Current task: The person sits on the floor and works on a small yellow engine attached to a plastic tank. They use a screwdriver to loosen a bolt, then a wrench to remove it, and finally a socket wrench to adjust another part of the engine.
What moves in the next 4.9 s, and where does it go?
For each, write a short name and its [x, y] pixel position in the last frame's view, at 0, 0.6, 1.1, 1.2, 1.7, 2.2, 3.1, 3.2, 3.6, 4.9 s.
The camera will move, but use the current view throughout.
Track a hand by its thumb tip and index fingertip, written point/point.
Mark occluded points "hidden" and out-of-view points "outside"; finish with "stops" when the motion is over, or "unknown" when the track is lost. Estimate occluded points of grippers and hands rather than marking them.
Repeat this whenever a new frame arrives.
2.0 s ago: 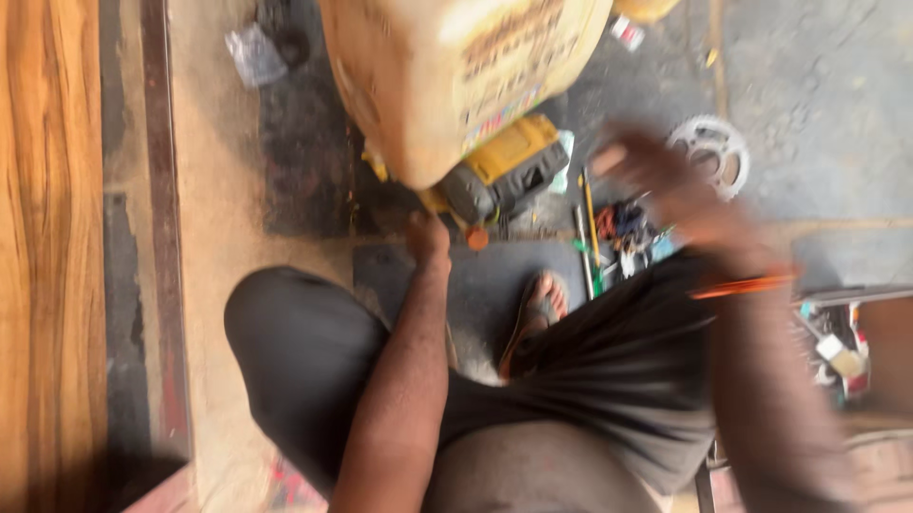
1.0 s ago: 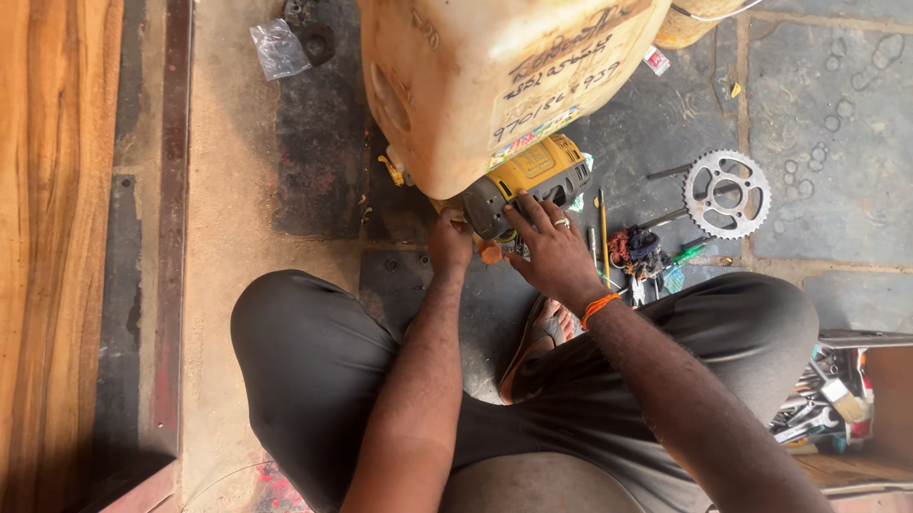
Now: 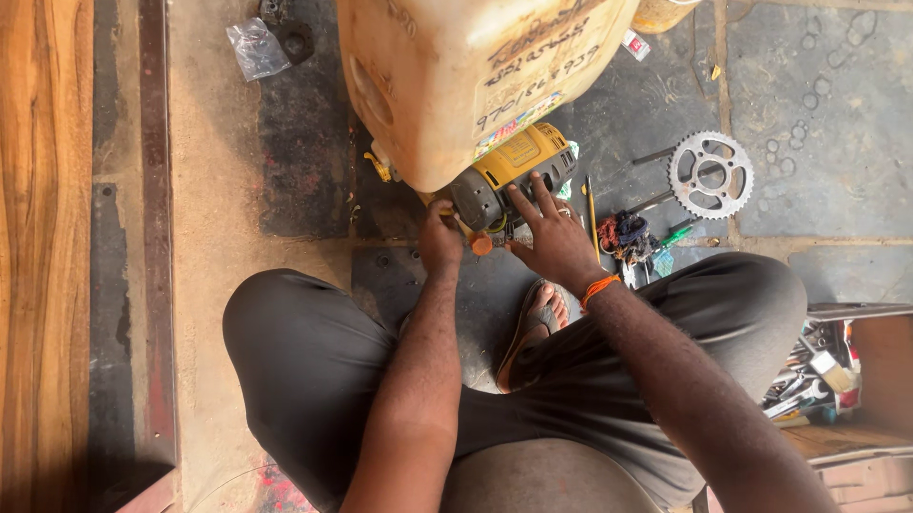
left hand: [450, 210]/[447, 196] [442, 192]/[440, 197] [451, 193]/[459, 204] [445, 198]/[452, 204] [455, 203]/[449, 202] [457, 209]/[450, 198] [461, 206]/[452, 202] [454, 199]/[451, 203] [456, 207]/[445, 199] [450, 200]/[457, 211]

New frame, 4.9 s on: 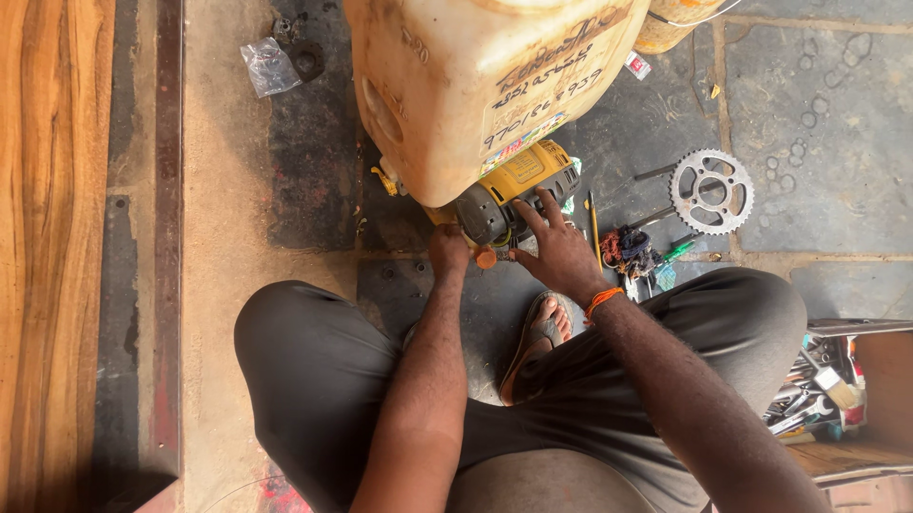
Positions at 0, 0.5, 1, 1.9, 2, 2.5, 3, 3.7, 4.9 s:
left hand: [455, 213]/[461, 224] [453, 214]/[454, 216] [445, 218]/[446, 221] [416, 191]/[420, 198] [415, 194]/[417, 199] [435, 210]/[441, 219] [445, 214]/[435, 216] [458, 225]/[453, 210] [456, 208]/[463, 224]
right hand: [508, 257]/[515, 198] [499, 259]/[508, 198] [494, 258]/[502, 204] [435, 233]/[445, 153] [429, 232]/[446, 152] [497, 261]/[501, 204] [509, 258]/[513, 201] stops

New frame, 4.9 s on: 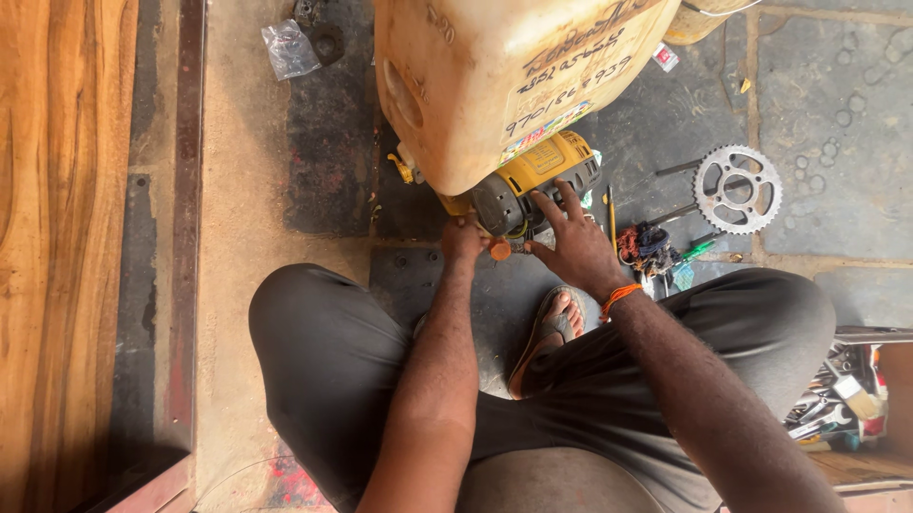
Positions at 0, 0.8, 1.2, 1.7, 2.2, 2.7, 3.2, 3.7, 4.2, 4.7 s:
left hand: [471, 199]/[477, 215] [481, 206]/[470, 199] [466, 199]/[468, 209] [471, 202]/[472, 211] [479, 214]/[476, 216] [459, 203]/[452, 197] [459, 204]/[463, 211] stops

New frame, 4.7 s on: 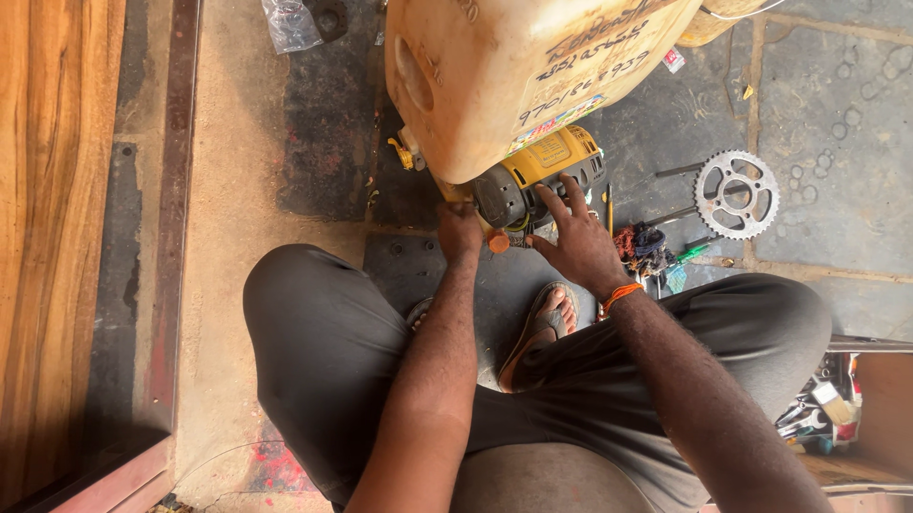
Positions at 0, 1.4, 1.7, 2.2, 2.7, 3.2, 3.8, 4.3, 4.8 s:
dark grey air filter cover: [498, 197] [498, 195] [480, 201] [375, 261] [342, 279] stops
left hand: [469, 192]/[461, 200] [510, 180]/[467, 181] [482, 181]/[458, 183] [387, 235]/[330, 270] [410, 203]/[378, 204] [490, 180]/[480, 170] [474, 194]/[477, 200] [425, 205]/[417, 218] [482, 183]/[461, 178]
right hand: [528, 243]/[539, 184] [526, 242]/[539, 184] [524, 241]/[541, 183] [543, 192]/[571, 148] [557, 191]/[584, 155] [531, 268]/[537, 194] [526, 263]/[537, 193] [523, 258]/[530, 196] [518, 257]/[529, 196]

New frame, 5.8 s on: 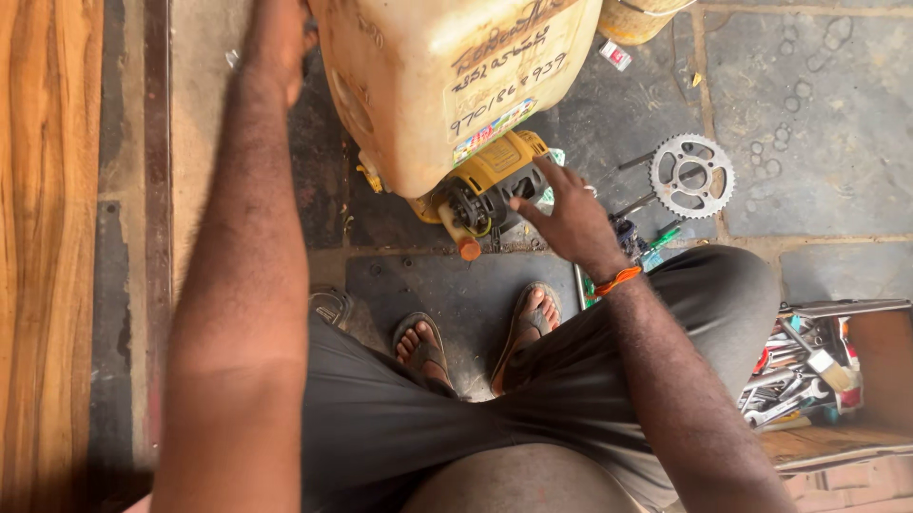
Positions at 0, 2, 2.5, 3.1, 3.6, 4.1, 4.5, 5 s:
sprayer with plastic tank and yellow engine: [449, 100] [469, 123] [474, 135] stops
yellow-sleeved screwdriver shaft: [580, 221] [580, 221] [580, 221] [580, 221] [578, 231] [600, 242] [646, 266] [379, 253]
dark green screwdriver handle: hidden hidden [558, 298] [564, 297] [590, 309] [632, 329] [686, 354] [537, 369]
right hand: [508, 210]/[536, 160] [721, 345]/[681, 325] [629, 378]/[614, 374] [553, 301]/[571, 284] [562, 311]/[564, 298] [698, 377]/[682, 366] [681, 371]/[671, 347] [540, 368]/[517, 368]

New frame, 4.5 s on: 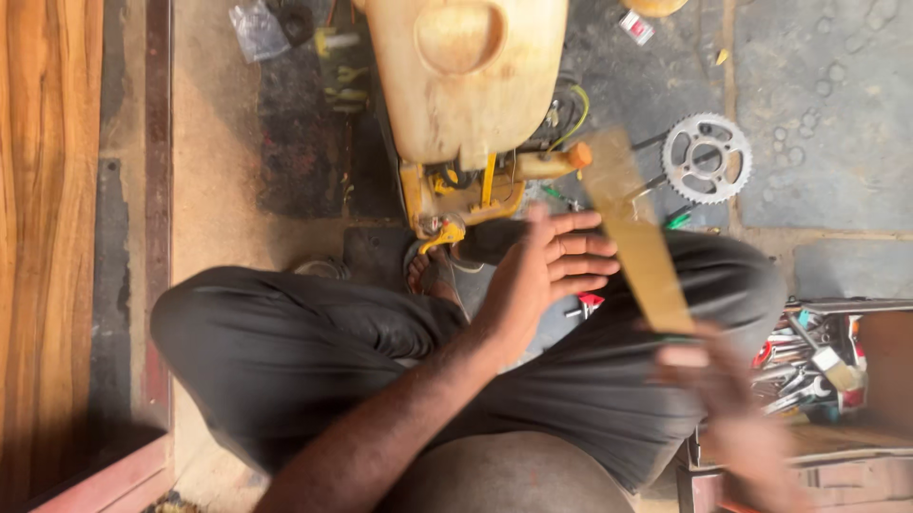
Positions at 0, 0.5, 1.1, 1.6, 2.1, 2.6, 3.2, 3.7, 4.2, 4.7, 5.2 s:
yellow-sleeved screwdriver shaft: [638, 242] [368, 217] [402, 278] [402, 298] [390, 301] [399, 300] [592, 235] [565, 238] [570, 235] stops
dark green screwdriver handle: [682, 342] [528, 348] [583, 335] [561, 354] [558, 363] [552, 368] [697, 329] [662, 309] [670, 300] [674, 293] [671, 292]
left hand: [528, 215]/[579, 227] [294, 164]/[338, 171] [452, 315]/[438, 294] [452, 334]/[448, 324] [447, 342]/[438, 327] [472, 355]/[462, 340] [527, 191]/[502, 163] [491, 185]/[472, 180] stops
right hand: [676, 360]/[668, 335] [531, 347]/[509, 346] [556, 352]/[544, 317] [538, 374]/[532, 337] [535, 383]/[522, 346] [522, 387]/[506, 366] [659, 332]/[658, 296] [635, 313]/[629, 281] [640, 306]/[639, 273] stops

